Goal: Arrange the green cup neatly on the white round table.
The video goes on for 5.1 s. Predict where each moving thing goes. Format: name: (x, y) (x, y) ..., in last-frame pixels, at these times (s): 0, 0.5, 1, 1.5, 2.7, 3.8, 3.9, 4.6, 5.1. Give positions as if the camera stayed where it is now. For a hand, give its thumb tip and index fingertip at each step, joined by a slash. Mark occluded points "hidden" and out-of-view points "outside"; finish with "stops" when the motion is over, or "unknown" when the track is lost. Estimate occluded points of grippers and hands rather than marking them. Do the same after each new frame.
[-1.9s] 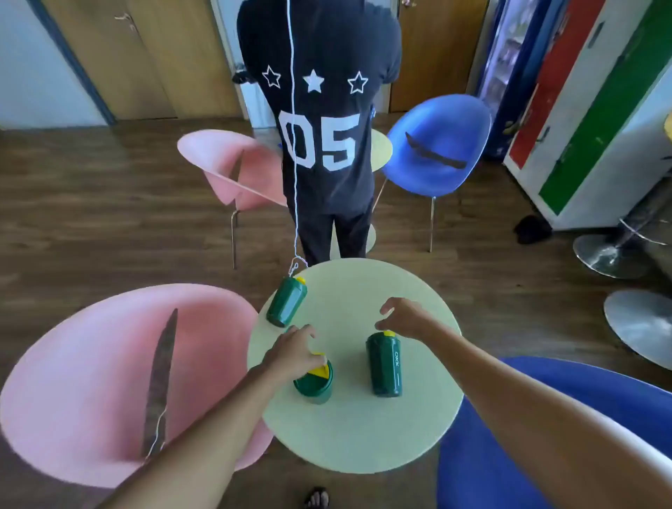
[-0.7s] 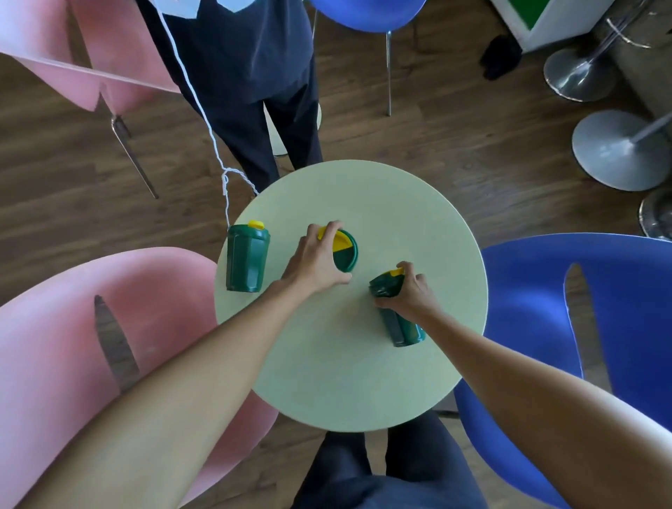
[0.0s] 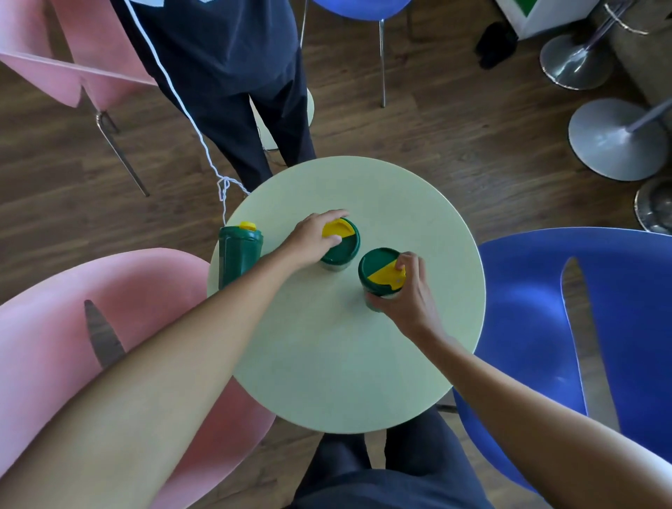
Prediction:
green cup with yellow lid: (381, 275) (374, 280) (369, 280) stops
green cup with yellow lid: (239, 253) (239, 253) (239, 253) (239, 253) (265, 276) (320, 292) stops
left hand: (336, 239)/(346, 214) (336, 239)/(348, 217) (335, 240)/(347, 218) (335, 241)/(346, 214) (287, 276)/(247, 256) (336, 322)/(303, 277) (338, 322)/(303, 278) (325, 322)/(303, 280) (306, 293)/(278, 258)
right hand: (367, 295)/(394, 268) (359, 304)/(386, 279) (351, 305)/(380, 286) (347, 304)/(381, 281) (373, 264)/(371, 256) (371, 265)/(372, 255) (371, 265)/(372, 255) (374, 264)/(374, 254) (391, 257)/(392, 252)

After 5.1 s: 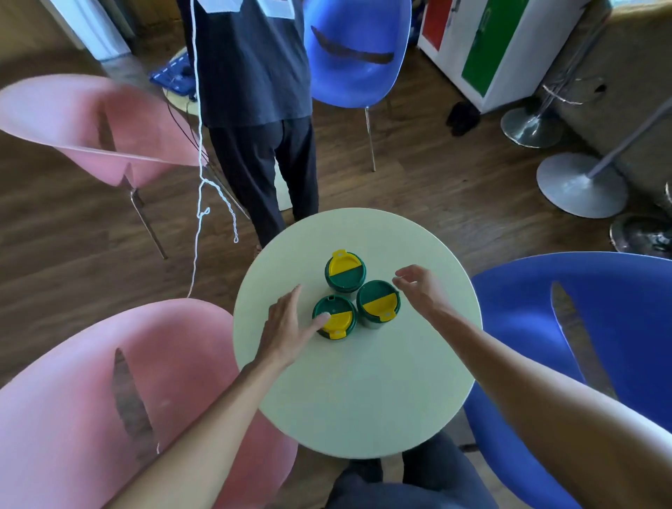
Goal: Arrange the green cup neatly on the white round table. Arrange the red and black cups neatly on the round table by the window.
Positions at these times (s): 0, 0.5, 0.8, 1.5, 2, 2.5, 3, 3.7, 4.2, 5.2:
left hand: (327, 312)/(301, 286) (450, 255)/(448, 255) (662, 302)/(652, 300) outside outside outside outside outside outside outside
right hand: (396, 279)/(396, 276) (495, 264)/(488, 262) outside outside unknown

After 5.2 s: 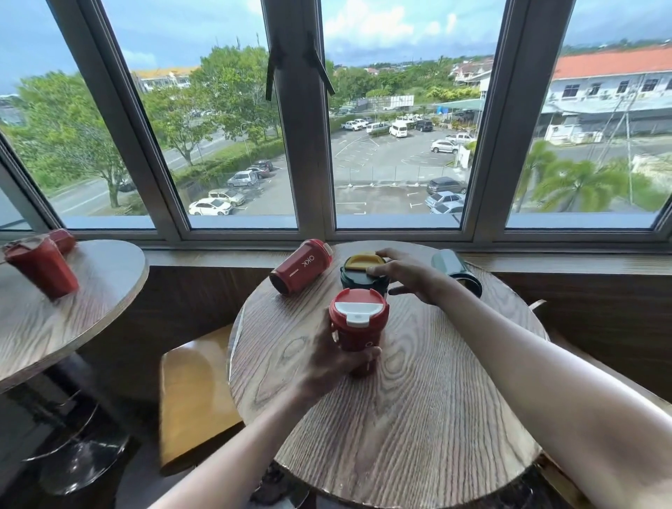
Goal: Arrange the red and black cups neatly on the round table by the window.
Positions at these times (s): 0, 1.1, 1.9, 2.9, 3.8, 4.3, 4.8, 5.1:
red cup with white lid: (359, 330) (391, 316) (399, 312) stops
red cup with white lid: (300, 267) (300, 267) (300, 267) (300, 267) (335, 267) (342, 286) (350, 306) (350, 307)
black cup with yellow lid: (364, 278) (387, 266) (403, 264) stops
left hand: (375, 355)/(350, 306) (404, 341)/(380, 299) (415, 335)/(391, 292) (325, 280)/(328, 266) (348, 287)/(337, 263) unknown
right hand: (369, 272)/(370, 258) (386, 258)/(390, 260) (403, 258)/(403, 259) (444, 268)/(436, 266) (450, 295)/(429, 278) (454, 294)/(429, 279) (452, 302)/(439, 277) (449, 300)/(437, 274)

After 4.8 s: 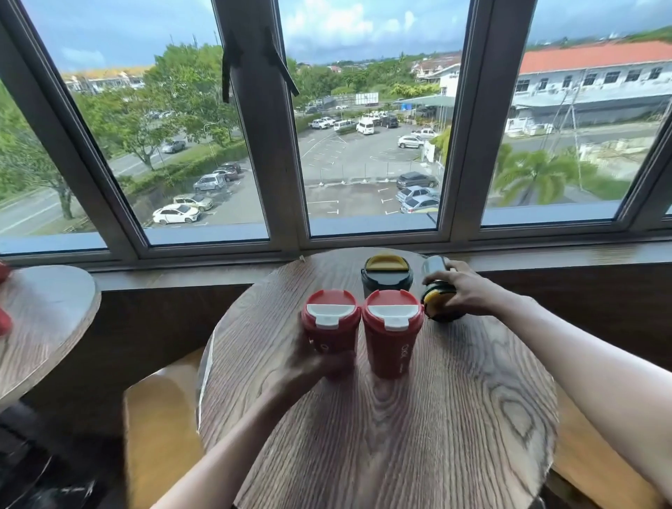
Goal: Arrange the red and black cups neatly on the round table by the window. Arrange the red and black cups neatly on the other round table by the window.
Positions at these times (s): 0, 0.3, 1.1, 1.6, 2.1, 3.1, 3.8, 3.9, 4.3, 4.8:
black cup with yellow lid: (386, 277) (386, 277) (387, 277) (379, 276) (330, 275) (329, 276) hidden hidden hidden hidden
black cup with yellow lid: (440, 291) (438, 289) (434, 290) (429, 287) (390, 266) (378, 275) hidden hidden hidden hidden
left hand: (356, 363)/(331, 316) (299, 368)/(310, 319) (386, 273)/(397, 259) (375, 269)/(392, 255) (328, 270)/(345, 257) (307, 256)/(309, 245) outside outside outside outside
right hand: (439, 313)/(424, 286) (435, 312)/(421, 284) (427, 311)/(414, 289) (419, 288)/(405, 278) (386, 249)/(388, 238) (350, 243)/(350, 230) outside outside outside outside

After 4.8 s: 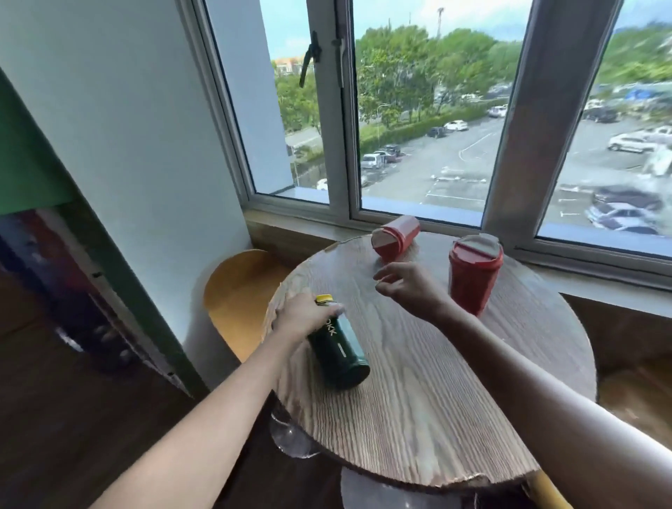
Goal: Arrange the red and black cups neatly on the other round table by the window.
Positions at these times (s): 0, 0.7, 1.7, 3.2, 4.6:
black cup with yellow lid: (336, 344) (390, 294) (420, 301) stops
red cup with white lid: (475, 274) (470, 276) (451, 267) (453, 268) (459, 271)
red cup with white lid: (395, 237) (395, 237) (395, 237) (402, 238) (407, 266)
left hand: (343, 308)/(316, 302) (413, 283)/(393, 253) (429, 319)/(416, 281) (396, 246)/(401, 218) (408, 246)/(419, 237)
right hand: (377, 289)/(374, 283) (471, 248)/(477, 233) (447, 254)/(452, 248) (444, 260)/(448, 251) (451, 255)/(455, 243)

